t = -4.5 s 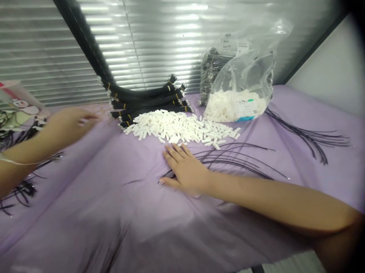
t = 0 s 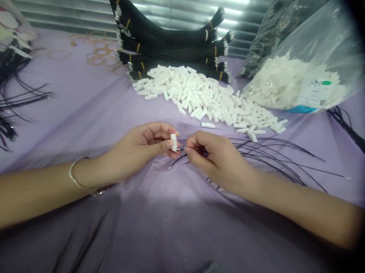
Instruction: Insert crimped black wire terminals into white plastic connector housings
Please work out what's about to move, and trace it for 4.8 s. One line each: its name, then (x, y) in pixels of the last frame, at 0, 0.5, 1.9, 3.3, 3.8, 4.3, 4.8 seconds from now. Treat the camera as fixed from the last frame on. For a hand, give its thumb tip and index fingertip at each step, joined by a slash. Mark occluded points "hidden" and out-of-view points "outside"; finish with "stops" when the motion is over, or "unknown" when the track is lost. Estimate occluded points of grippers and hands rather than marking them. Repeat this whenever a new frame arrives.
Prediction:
left hand: (178, 142)/(179, 139) (179, 144)/(178, 139) (179, 143)/(179, 138) (177, 142)/(178, 137) (180, 147)/(183, 142) (181, 150)/(183, 143) (182, 151)/(184, 145)
right hand: (190, 151)/(192, 156) (183, 153)/(182, 153) (186, 153)/(187, 154) (198, 150)/(198, 153) (194, 143)/(196, 148) (194, 143)/(196, 146) (191, 148)/(192, 147)

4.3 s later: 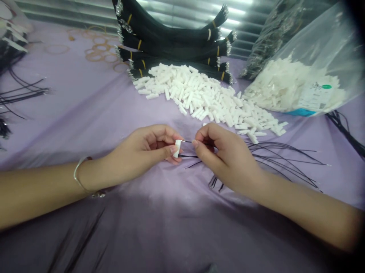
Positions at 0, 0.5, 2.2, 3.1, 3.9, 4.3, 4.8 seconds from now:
bunch of thin black crimped wires: (259, 154) (260, 154) (255, 154) (258, 150) (256, 147) (261, 153) (261, 154)

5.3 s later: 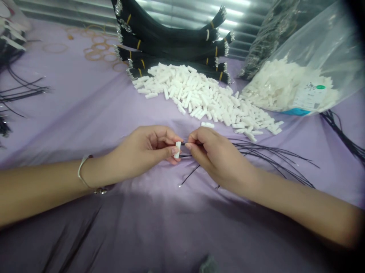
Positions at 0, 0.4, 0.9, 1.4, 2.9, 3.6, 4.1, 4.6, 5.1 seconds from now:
white plastic connector housing: (177, 149) (173, 137) (175, 144) (173, 152) (164, 131) (163, 128) (164, 131) (169, 138) (169, 140)
bunch of thin black crimped wires: (251, 152) (256, 146) (253, 143) (252, 145) (213, 125) (218, 117) (211, 118) (244, 136) (239, 136)
left hand: (184, 153)/(186, 146) (176, 136)/(184, 126) (181, 148)/(181, 144) (181, 153)/(186, 148) (172, 132)/(173, 130) (170, 128)/(171, 126) (173, 132)/(173, 129) (177, 141)/(179, 138) (180, 143)/(179, 138)
right hand: (188, 145)/(190, 147) (198, 161)/(195, 160) (189, 170)/(185, 171) (194, 162)/(195, 164) unknown

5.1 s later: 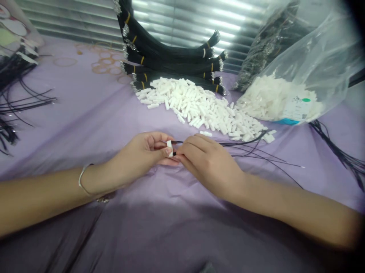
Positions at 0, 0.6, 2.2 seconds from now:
white plastic connector housing: (169, 149) (163, 136) (173, 149)
bunch of thin black crimped wires: (234, 146) (220, 125) (228, 137)
single black crimped wire: (274, 165) (231, 145) (241, 160)
left hand: (180, 152)/(179, 147) (171, 137)/(170, 137) (180, 149)/(176, 146)
right hand: (180, 155)/(178, 157) (201, 149)/(198, 149) (184, 154)/(183, 157)

